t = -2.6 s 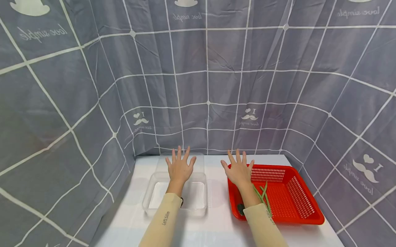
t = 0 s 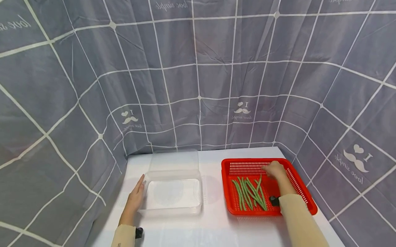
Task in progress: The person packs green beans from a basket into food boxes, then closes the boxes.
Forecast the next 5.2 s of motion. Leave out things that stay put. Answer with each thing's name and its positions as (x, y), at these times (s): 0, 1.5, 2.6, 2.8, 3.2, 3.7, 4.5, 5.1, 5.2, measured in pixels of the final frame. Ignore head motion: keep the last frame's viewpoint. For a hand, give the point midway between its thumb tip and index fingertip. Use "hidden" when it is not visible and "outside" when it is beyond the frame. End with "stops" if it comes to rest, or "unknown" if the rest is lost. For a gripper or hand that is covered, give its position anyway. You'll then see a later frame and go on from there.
green bean: (260, 191) (260, 191) hidden hidden (266, 185) (263, 176) (242, 165) (229, 165) (226, 164)
right hand: (264, 172) (259, 191) unknown

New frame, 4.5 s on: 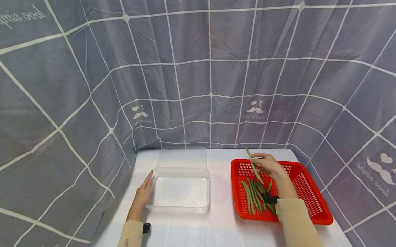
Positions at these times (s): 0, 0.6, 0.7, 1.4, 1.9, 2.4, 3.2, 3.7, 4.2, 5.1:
green bean: (254, 167) (239, 166) (236, 165) (220, 166) (212, 167) (204, 169) (194, 181) (192, 187) (190, 190) (191, 195)
right hand: (248, 159) (235, 159) (232, 159) (215, 161) (206, 162) (199, 165) (188, 178) (186, 183) (183, 189) (186, 190)

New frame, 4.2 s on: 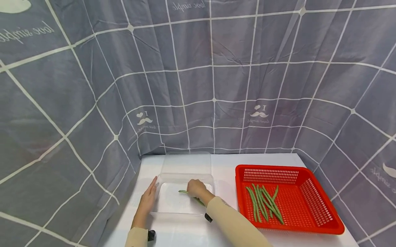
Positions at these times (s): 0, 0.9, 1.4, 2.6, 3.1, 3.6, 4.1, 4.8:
right hand: (187, 195) (190, 196) (189, 191) (208, 172) (216, 168) (223, 166) (235, 165) (251, 168)

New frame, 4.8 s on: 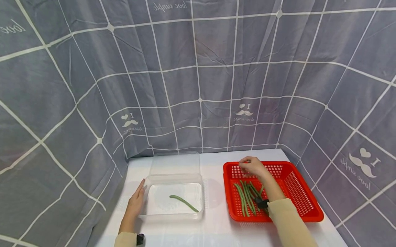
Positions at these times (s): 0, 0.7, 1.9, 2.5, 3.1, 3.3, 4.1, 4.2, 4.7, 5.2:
green bean: (258, 195) (258, 195) (258, 195) (258, 195) (258, 195) (257, 194) (257, 187) (255, 185) (243, 175) (234, 172)
right hand: (238, 165) (253, 170) (257, 187) (257, 189) (253, 190) (252, 189) (253, 182) (250, 179) (238, 167) (229, 164)

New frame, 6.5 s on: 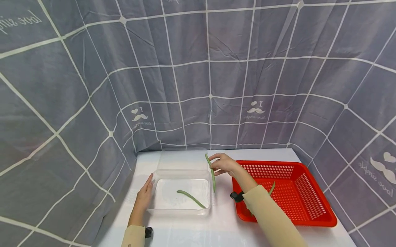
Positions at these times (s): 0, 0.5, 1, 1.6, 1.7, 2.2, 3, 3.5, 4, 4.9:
green bean: (212, 173) (200, 178) (196, 186) (194, 191) (194, 192) (193, 196) stops
right hand: (207, 164) (194, 171) (189, 178) (188, 185) (188, 186) (187, 193) (188, 194) (186, 189) (187, 180) (209, 166)

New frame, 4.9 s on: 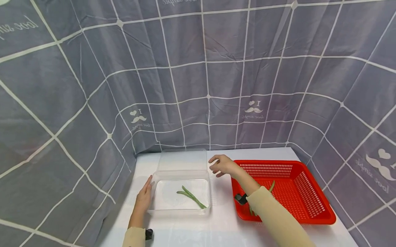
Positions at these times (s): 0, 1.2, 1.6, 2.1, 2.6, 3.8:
right hand: (208, 166) (230, 155) (238, 155) (249, 159) (260, 164) unknown

